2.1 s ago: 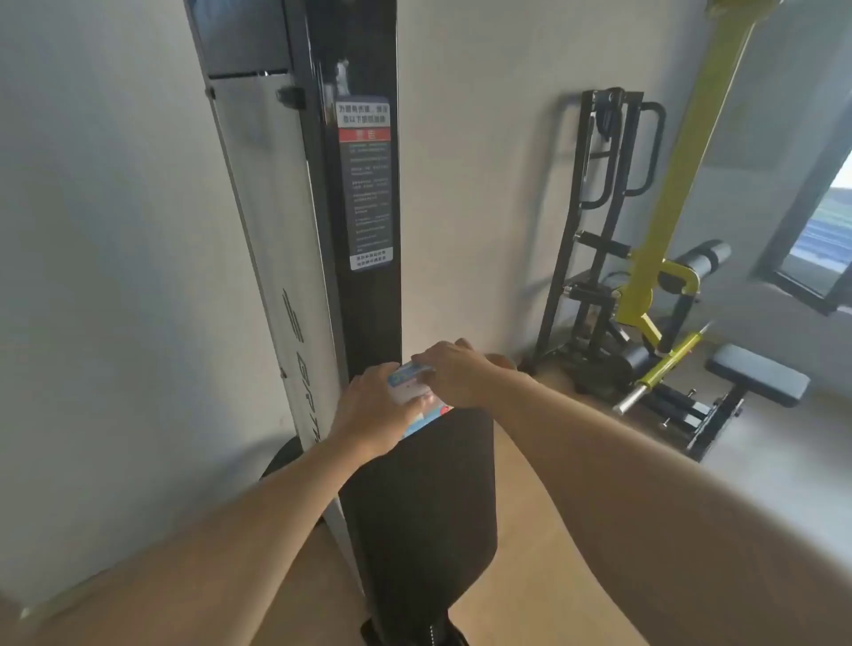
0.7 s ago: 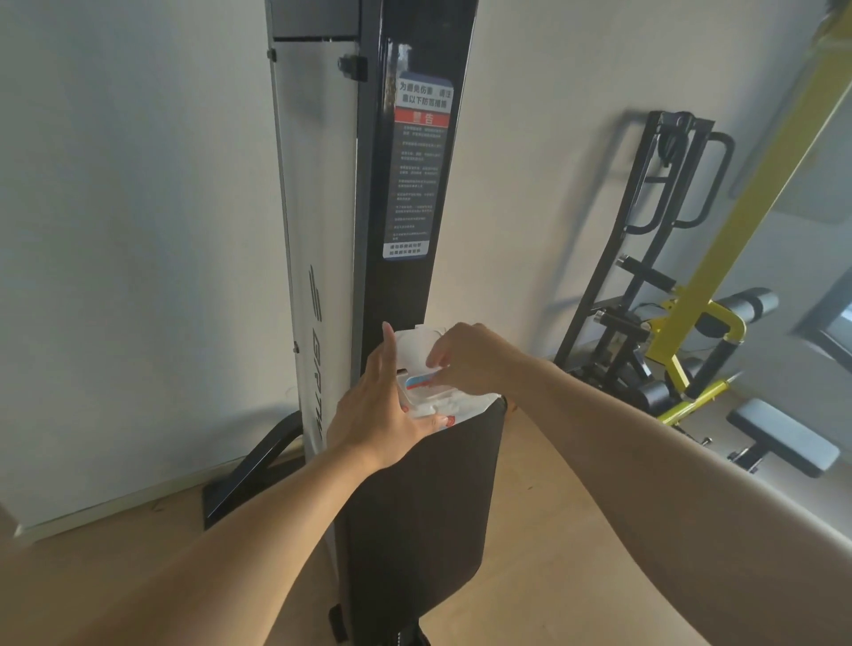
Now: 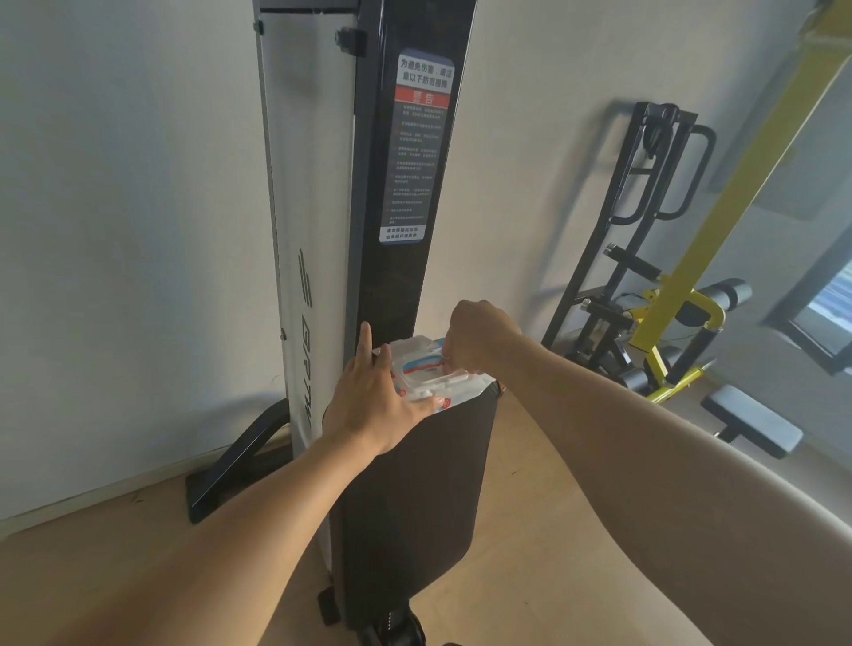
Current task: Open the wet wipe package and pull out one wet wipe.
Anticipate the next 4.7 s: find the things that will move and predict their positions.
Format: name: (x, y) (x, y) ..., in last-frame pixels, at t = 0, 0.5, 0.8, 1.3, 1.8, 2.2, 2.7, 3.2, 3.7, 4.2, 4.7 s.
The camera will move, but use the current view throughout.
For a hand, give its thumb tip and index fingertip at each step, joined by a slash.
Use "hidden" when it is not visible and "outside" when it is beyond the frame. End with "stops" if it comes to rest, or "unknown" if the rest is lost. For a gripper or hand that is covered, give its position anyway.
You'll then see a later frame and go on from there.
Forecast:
white wet wipe: hidden hidden hidden hidden hidden hidden (423, 365) (433, 317) (441, 328) (451, 305) (531, 295)
left hand: (442, 392)/(397, 339) (444, 394)/(406, 344) (445, 394)/(407, 344) (448, 396)/(424, 361) (437, 379)/(409, 358) (440, 384)/(406, 359) (441, 390)/(413, 355) (438, 387)/(412, 345) (436, 387)/(417, 354) (437, 384)/(414, 346) (442, 388)/(405, 343)
right hand: (446, 357)/(457, 342) (442, 376)/(457, 351) (446, 372)/(455, 360) (423, 353)/(436, 360) (423, 353)/(420, 352) (420, 356)/(434, 347) (419, 352)/(419, 367) (449, 267)/(442, 273) (433, 294)/(436, 308) (467, 236)/(459, 240) (535, 174)/(525, 173)

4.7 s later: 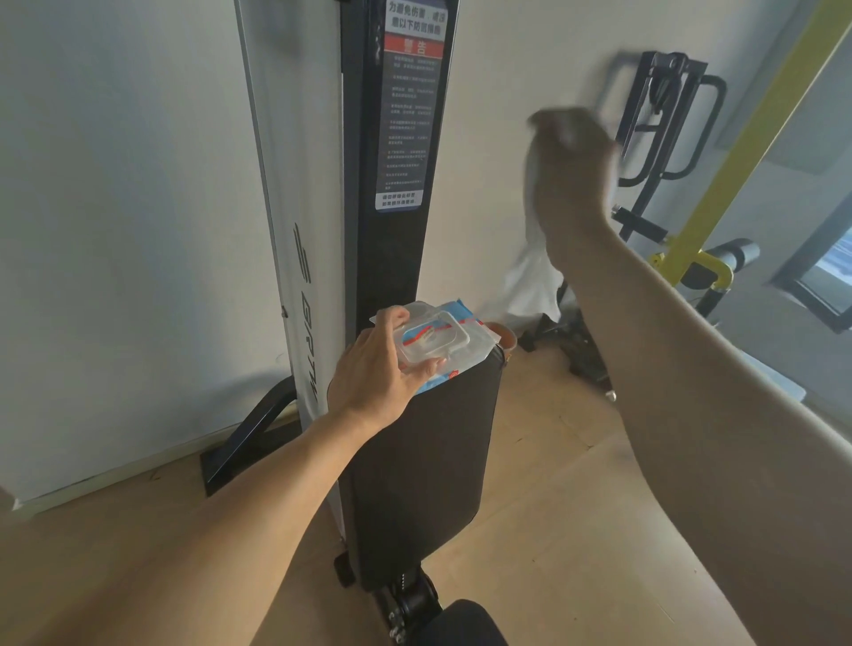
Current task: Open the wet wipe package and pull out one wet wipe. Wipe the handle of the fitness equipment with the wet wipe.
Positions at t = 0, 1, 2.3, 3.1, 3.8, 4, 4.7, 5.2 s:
blue and white wet wipe package: (437, 342) (440, 346) (430, 324) stops
white wet wipe: (534, 260) (512, 379) (480, 575) outside hidden outside outside outside
left hand: (445, 358)/(406, 314) (438, 358)/(429, 333) (482, 513)/(492, 533) outside unknown
right hand: (537, 129)/(526, 128) (453, 309)/(456, 316) (471, 493)/(483, 467) outside unknown

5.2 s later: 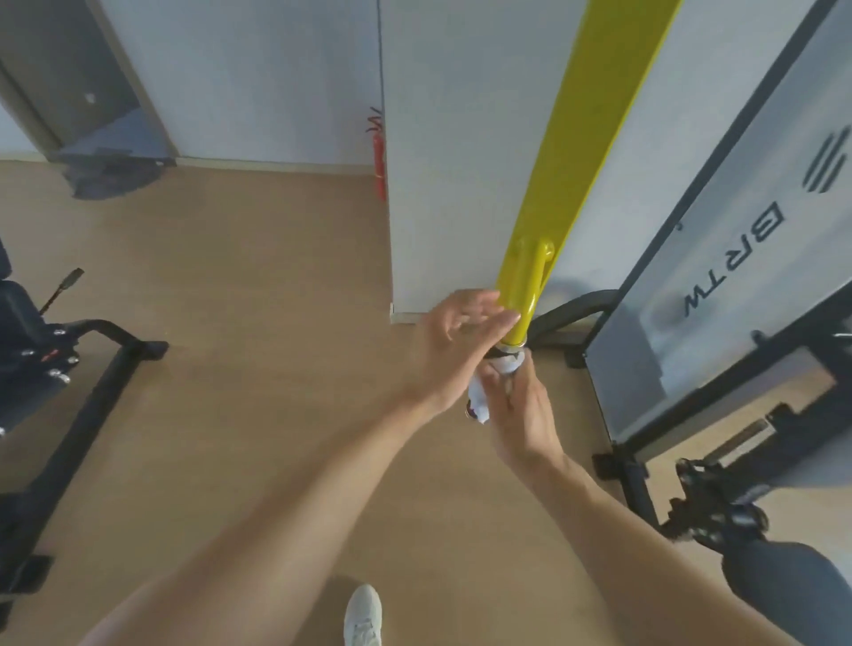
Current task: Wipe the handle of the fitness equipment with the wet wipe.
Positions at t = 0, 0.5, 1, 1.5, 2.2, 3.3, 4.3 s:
white wet wipe: (490, 380) (524, 351) (514, 380) (516, 402) (542, 351) (508, 403) (415, 326)
left hand: (519, 315)/(506, 306) (555, 315)/(558, 320) (566, 311)/(570, 309) (581, 311)/(572, 300) (581, 320)/(561, 306) (569, 318)/(557, 320) (431, 267)/(439, 263)
right hand: (485, 363)/(484, 371) (505, 338)/(512, 335) (497, 370)/(507, 372) (497, 385)/(506, 395) (512, 343)/(517, 338) (490, 400)/(489, 398) (406, 303)/(420, 319)

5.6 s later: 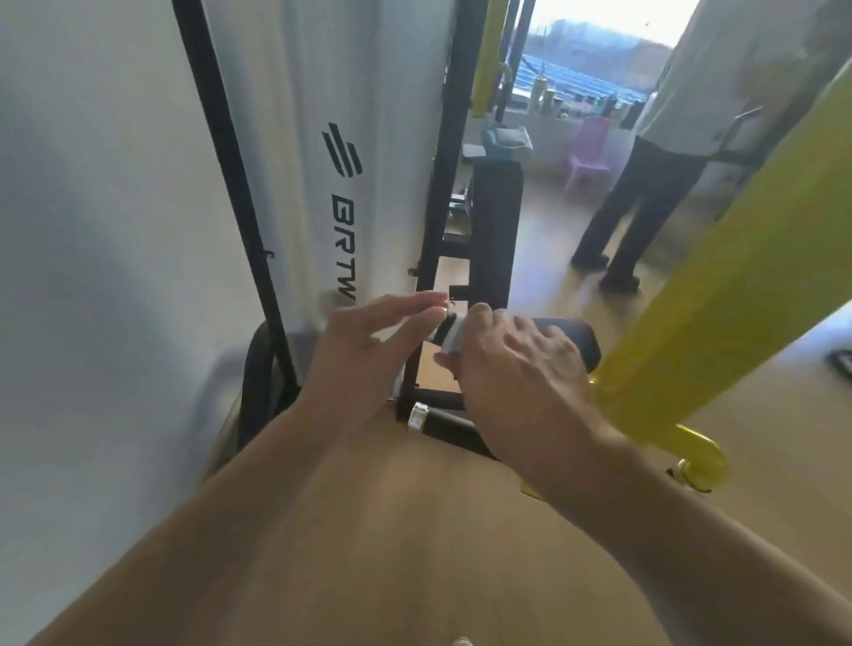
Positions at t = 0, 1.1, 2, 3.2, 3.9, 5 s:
white wet wipe: (453, 336) (443, 345) (434, 339) (443, 419) (424, 415) (461, 417)
left hand: (437, 310)/(446, 297) (426, 312)/(440, 307) (431, 310)/(445, 300) (423, 398)/(425, 393) (426, 400)/(430, 391) (423, 404)/(423, 399)
right hand: (446, 347)/(468, 326) (453, 356)/(465, 330) (445, 340)/(459, 316) (428, 452)/(460, 380) (433, 411)/(439, 406) (483, 435)/(472, 401)

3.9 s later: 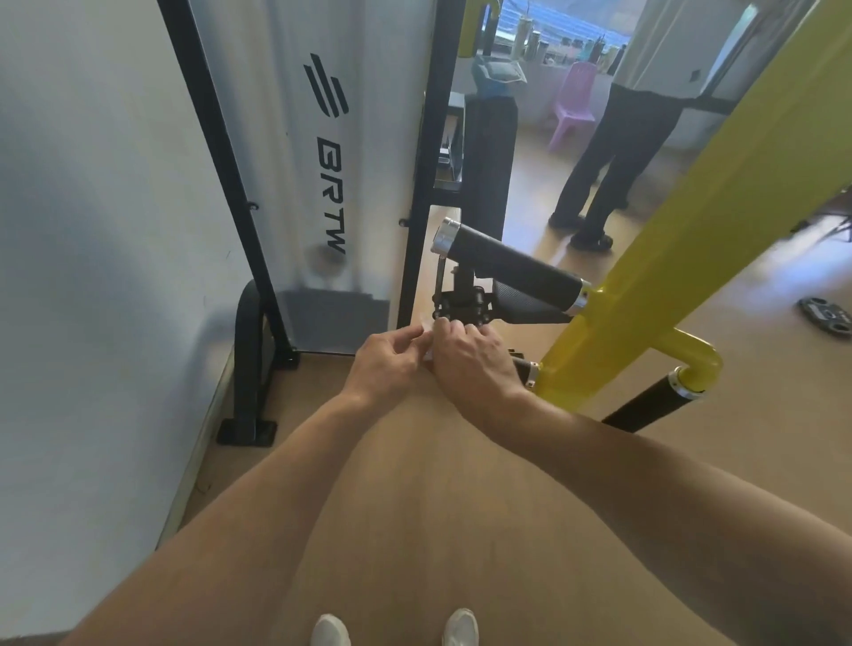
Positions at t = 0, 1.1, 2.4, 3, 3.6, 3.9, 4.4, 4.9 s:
white wet wipe: (430, 346) (465, 348) (431, 349) (493, 366) (714, 403) (675, 417) (687, 393) (636, 425)
left hand: (432, 330)/(434, 324) (430, 333)/(428, 331) (419, 335)/(433, 336) (432, 337)/(435, 337) (646, 441)/(628, 446) (721, 371)/(711, 327) (723, 367)/(705, 325) (720, 376)/(710, 338)
right hand: (439, 342)/(444, 338) (487, 362)/(476, 332) (456, 354)/(459, 341) (519, 366)/(529, 361) (725, 392)/(682, 408) (681, 410)/(644, 407) (668, 389)/(663, 387) (611, 419)/(616, 419)

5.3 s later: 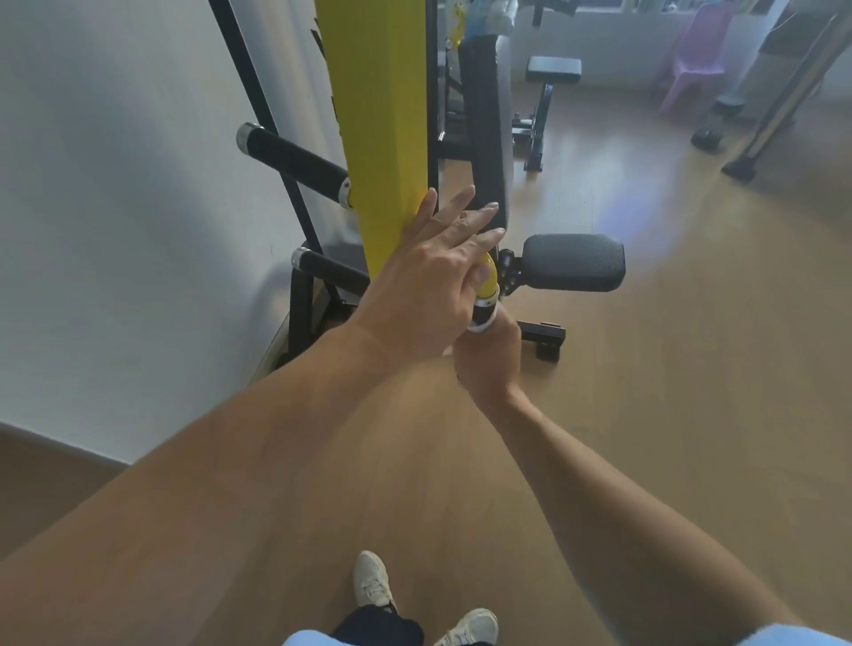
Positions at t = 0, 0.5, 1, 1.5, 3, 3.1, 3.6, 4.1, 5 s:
white wet wipe: (477, 328) (472, 341) (486, 402) (650, 316) (763, 99) (743, 92) (684, 57) (669, 27) outside
left hand: (487, 258)/(500, 224) (490, 259)/(498, 223) (508, 275)/(517, 222) (647, 286)/(646, 299) (766, 80)/(748, 95) (739, 77)/(731, 86) (673, 47)/(673, 56) (661, 32)/(675, 20) outside
right hand: (453, 319)/(456, 324) (485, 320)/(469, 296) (486, 405)/(481, 421) (649, 317)/(642, 328) (769, 90)/(756, 100) (750, 96)/(736, 98) (695, 54)/(690, 58) (669, 14)/(655, 32) outside

